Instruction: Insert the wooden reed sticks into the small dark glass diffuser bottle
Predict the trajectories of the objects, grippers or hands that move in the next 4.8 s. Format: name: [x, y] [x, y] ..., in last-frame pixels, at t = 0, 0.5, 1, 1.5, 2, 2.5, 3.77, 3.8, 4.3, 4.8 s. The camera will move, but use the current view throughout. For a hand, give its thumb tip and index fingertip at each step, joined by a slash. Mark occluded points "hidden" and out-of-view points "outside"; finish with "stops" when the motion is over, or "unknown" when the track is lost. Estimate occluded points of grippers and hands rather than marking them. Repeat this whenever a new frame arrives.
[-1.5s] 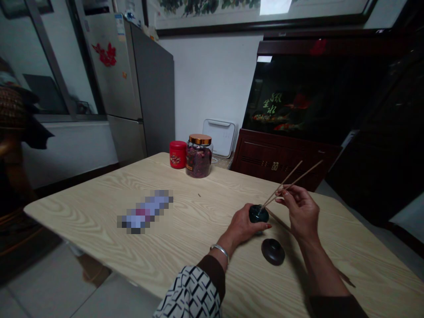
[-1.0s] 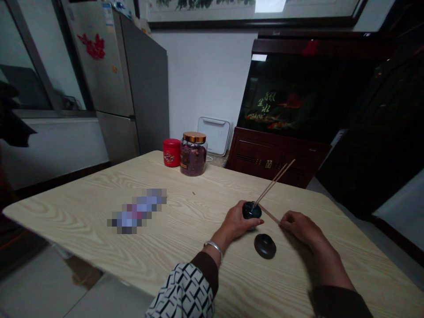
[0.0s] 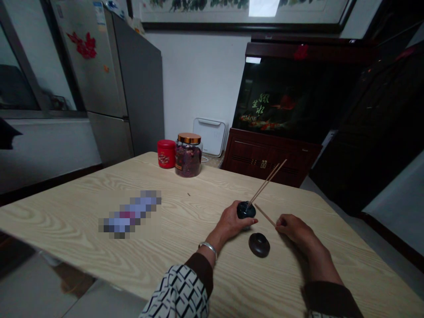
wooden reed stick: hidden hidden hidden hidden hidden hidden hidden hidden [279, 227] [312, 193]

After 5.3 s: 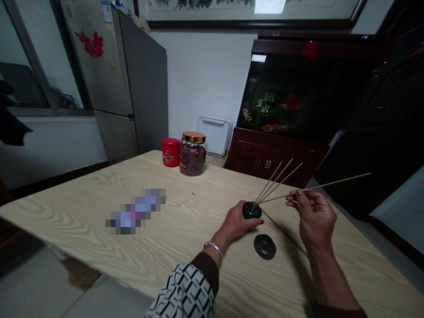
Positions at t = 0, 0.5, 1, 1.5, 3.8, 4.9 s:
wooden reed stick: [314, 188] [286, 189] [279, 185] [279, 185] hidden hidden
wooden reed stick: hidden hidden hidden [284, 233] [278, 185] hidden
right hand: [298, 192]/[300, 194] [272, 198]/[271, 198] [287, 233]/[287, 234] [285, 232]/[283, 231] unknown

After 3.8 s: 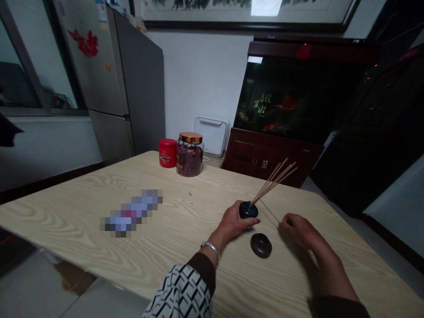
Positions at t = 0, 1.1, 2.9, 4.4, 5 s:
small dark glass diffuser bottle: [248, 212] [248, 212] [247, 193] stops
left hand: [259, 222]/[248, 207] [259, 222]/[248, 206] [239, 219]/[242, 211] [257, 206]/[252, 154] [237, 197]/[236, 196]

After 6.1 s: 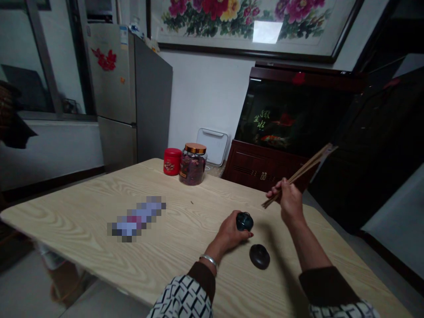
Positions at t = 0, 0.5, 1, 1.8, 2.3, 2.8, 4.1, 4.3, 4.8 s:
small dark glass diffuser bottle: [244, 223] [244, 223] [244, 224] [243, 223] [243, 224] [243, 223] [243, 223] [242, 227] [253, 235]
round dark bottle lid: [260, 256] [260, 256] [259, 255] [247, 210] [244, 215] [247, 212] [245, 212] [245, 214] [255, 218]
bunch of wooden reed sticks: [298, 176] [280, 239] [282, 250] stops
left hand: [252, 236]/[244, 217] [251, 236]/[243, 217] [251, 236]/[244, 217] [251, 237]/[244, 216] [249, 236]/[244, 215] [250, 236]/[244, 216] [247, 238]/[241, 209] [227, 219]/[228, 208] [256, 234]/[249, 254]
right hand: [280, 181]/[275, 189] [284, 243]/[286, 247] [261, 265]/[253, 244] [246, 215]/[246, 199] [239, 207]/[244, 196] [243, 203]/[247, 191] [242, 215]/[242, 206] [241, 214]/[243, 202] [296, 232]/[285, 262]

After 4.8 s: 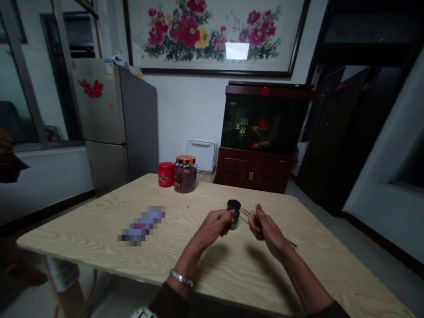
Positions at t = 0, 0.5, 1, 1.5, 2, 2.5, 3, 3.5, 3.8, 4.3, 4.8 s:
round dark bottle lid: [234, 205] [234, 205] [234, 205] [233, 205] [232, 203] [232, 203] [234, 193] [244, 239] [243, 245] stops
wooden reed stick: hidden hidden hidden hidden hidden hidden hidden hidden hidden [263, 226] [260, 190]
left hand: [232, 211]/[231, 228] [201, 163]/[219, 197] [211, 183]/[220, 211] unknown
right hand: [257, 206]/[254, 228] [293, 168]/[281, 203] [273, 187]/[265, 215] [225, 204]/[236, 203] [228, 206]/[233, 196] [228, 206]/[233, 199] [234, 202]/[232, 190] [241, 244]/[243, 230] [248, 236]/[250, 228] [262, 231]/[260, 232] [256, 192]/[257, 190]

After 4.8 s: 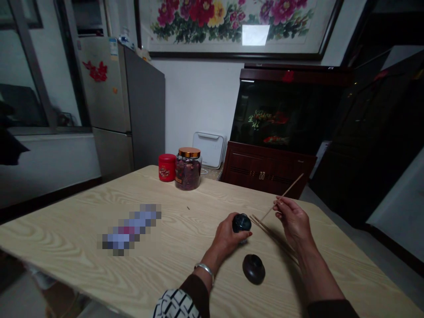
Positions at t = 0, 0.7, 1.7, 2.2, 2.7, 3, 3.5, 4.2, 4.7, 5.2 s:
wooden reed stick: [282, 198] [262, 193] [258, 197] stops
wooden reed stick: hidden hidden [284, 223] [291, 196] [265, 197] stops
wooden reed stick: hidden hidden hidden hidden hidden hidden [278, 236] [283, 233] [285, 237] [311, 200]
right hand: [277, 202]/[277, 198] [254, 202]/[253, 201] [282, 215]/[283, 218] [287, 198]/[288, 199] [262, 204]/[261, 205] [275, 229]/[277, 231] [278, 236]/[277, 237] [282, 232]/[281, 234] [286, 234]/[286, 238] [308, 200]/[311, 196]

